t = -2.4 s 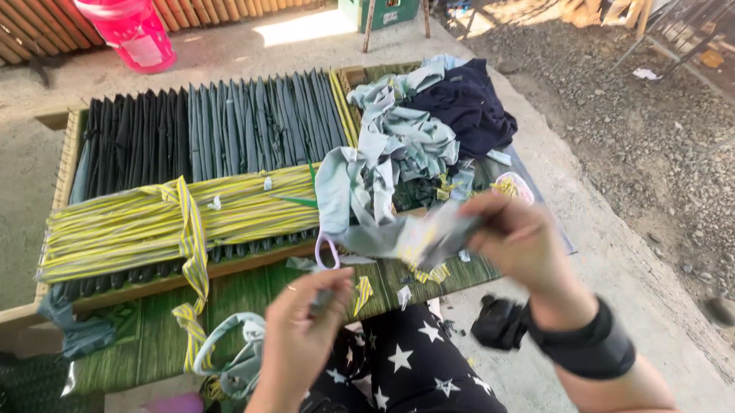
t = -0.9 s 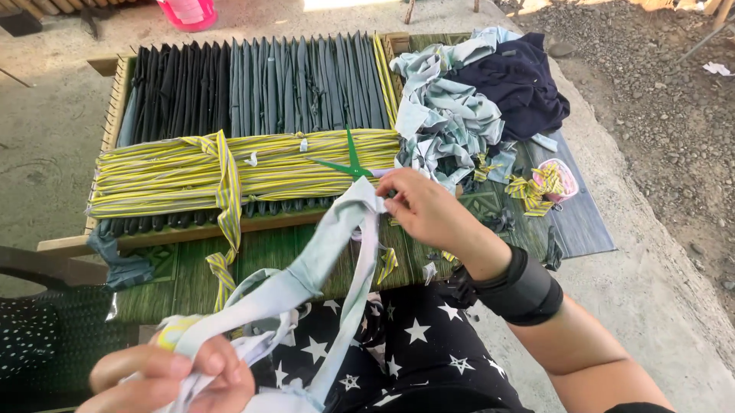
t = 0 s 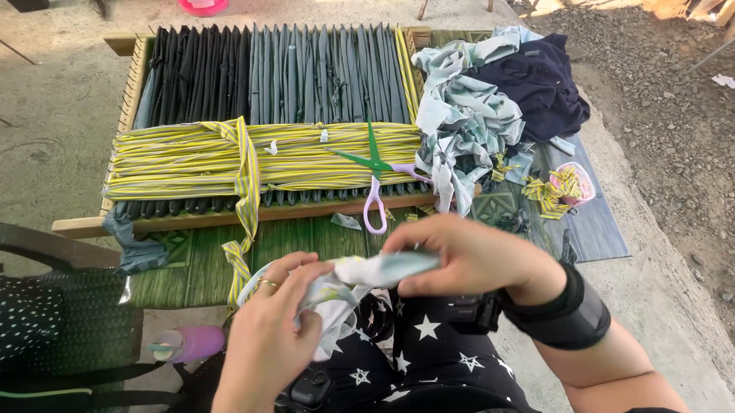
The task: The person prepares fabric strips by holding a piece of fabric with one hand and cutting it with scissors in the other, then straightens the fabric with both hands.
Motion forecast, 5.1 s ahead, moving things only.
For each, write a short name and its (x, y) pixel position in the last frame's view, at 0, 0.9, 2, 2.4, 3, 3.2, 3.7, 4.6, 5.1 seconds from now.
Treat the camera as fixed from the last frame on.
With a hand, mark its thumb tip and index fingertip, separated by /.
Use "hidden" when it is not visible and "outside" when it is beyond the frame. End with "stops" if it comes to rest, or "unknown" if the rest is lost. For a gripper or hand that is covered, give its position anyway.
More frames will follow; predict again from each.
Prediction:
scissors with lilac handles: (378, 169) (378, 169) (372, 162) (388, 167) (473, 218) (477, 266) (491, 220) (506, 232) (514, 229)
light blue fabric strip: (350, 285) (315, 296) (306, 289) (318, 290) (348, 283) (351, 265) (411, 280) (382, 297) (389, 274)
left hand: (316, 309)/(324, 270) (309, 291)/(312, 292) (278, 269)/(294, 253) (293, 267)/(307, 255) (342, 261)/(353, 249) (357, 259)/(356, 231) (406, 277)/(422, 237) (360, 292)/(371, 307) (389, 297)/(386, 260)
right hand: (407, 288)/(393, 263) (330, 132)/(335, 129) (413, 180)/(423, 177) (430, 183)/(433, 179) (495, 249)/(464, 241) (479, 308)/(453, 284) (422, 300)/(412, 240) (428, 273)/(429, 250) (431, 275)/(436, 238)

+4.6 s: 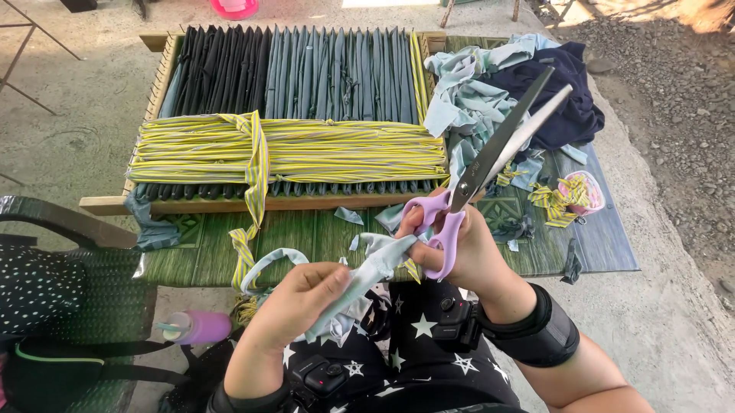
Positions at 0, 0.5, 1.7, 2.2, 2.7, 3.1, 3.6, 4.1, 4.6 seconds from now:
scissors with lilac handles: (462, 195) (473, 194) (526, 92) (434, 150) (428, 140) (463, 176) (438, 218) (418, 255) (414, 254)
light blue fabric strip: (365, 273) (372, 250) (437, 232) (410, 294) (409, 271) (395, 250) (357, 222) (375, 203) (360, 201)
left hand: (346, 269)/(358, 285) (369, 271)/(372, 238) (401, 285)/(396, 246) (396, 295)/(384, 285) (409, 294)/(412, 288) (391, 249)/(407, 245) (356, 205)/(367, 206) (375, 201)/(381, 209) (386, 220)/(379, 204)
right hand: (409, 250)/(412, 229) (412, 253)/(421, 219) (503, 194)/(502, 170) (436, 271)/(422, 260) (425, 237)/(422, 225) (442, 273)/(422, 231) (449, 289)/(427, 249) (423, 312)/(426, 295) (418, 306)/(425, 297)

